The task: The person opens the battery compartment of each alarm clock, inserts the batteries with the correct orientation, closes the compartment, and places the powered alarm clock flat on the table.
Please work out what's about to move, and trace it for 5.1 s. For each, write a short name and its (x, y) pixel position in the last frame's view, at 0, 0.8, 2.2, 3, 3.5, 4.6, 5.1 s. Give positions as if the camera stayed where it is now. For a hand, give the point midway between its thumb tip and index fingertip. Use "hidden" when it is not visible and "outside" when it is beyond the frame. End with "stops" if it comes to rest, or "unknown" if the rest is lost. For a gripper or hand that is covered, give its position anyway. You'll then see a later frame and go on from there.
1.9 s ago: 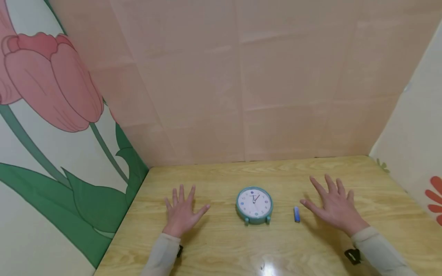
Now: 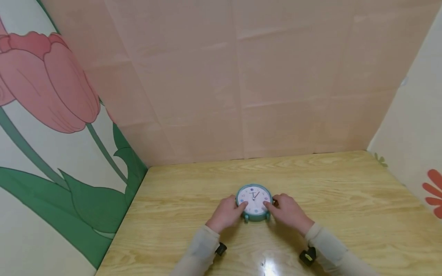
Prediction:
teal round alarm clock: (254, 202) (252, 198) (255, 199) (248, 199) (245, 199) (251, 206) (254, 206)
left hand: (253, 205) (253, 205) (256, 183) (257, 187) (249, 187) (245, 198) (247, 201)
right hand: (276, 207) (272, 193) (265, 191) (259, 199) (264, 205) (273, 202) (275, 201)

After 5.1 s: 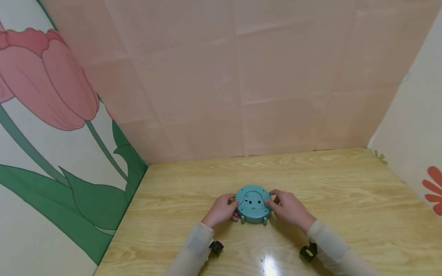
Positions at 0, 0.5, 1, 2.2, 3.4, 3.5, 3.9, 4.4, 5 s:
teal battery cover: (253, 208) (253, 204) (252, 202) (251, 201) (251, 201) (251, 201) (250, 200) (250, 199) (256, 194)
right hand: (275, 199) (275, 196) (273, 193) (261, 202) (260, 203) (260, 203) (260, 201) (259, 200) (265, 196)

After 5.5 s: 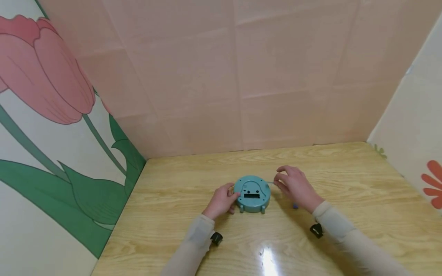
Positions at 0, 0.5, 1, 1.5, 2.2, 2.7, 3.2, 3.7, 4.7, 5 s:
blue battery: (295, 205) (295, 205) (295, 205) (295, 205) (295, 205) (295, 205) (293, 204) (289, 200) (266, 191) (261, 192)
teal battery cover: (272, 182) (287, 183) (293, 183) (295, 183) stops
right hand: (283, 184) (299, 183) (304, 184) (305, 184) (306, 186) (299, 196) (298, 198) (292, 193) (271, 183) (265, 186)

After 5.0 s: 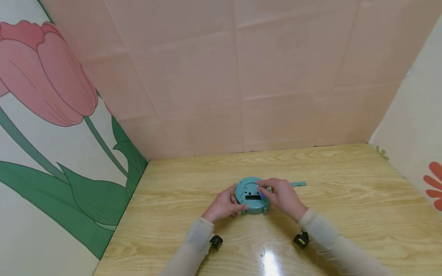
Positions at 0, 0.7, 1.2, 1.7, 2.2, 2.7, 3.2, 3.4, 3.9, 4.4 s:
right hand: (265, 187) (260, 193) (258, 195) (255, 199) (253, 198) (260, 185) stops

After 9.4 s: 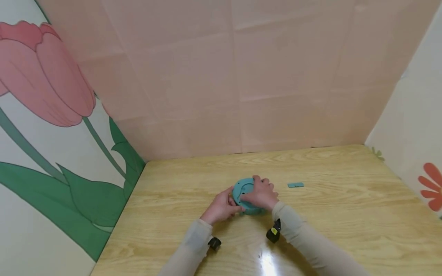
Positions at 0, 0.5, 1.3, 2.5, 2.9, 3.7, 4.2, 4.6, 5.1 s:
right hand: (256, 187) (258, 188) (261, 187) (287, 183) (301, 186) stops

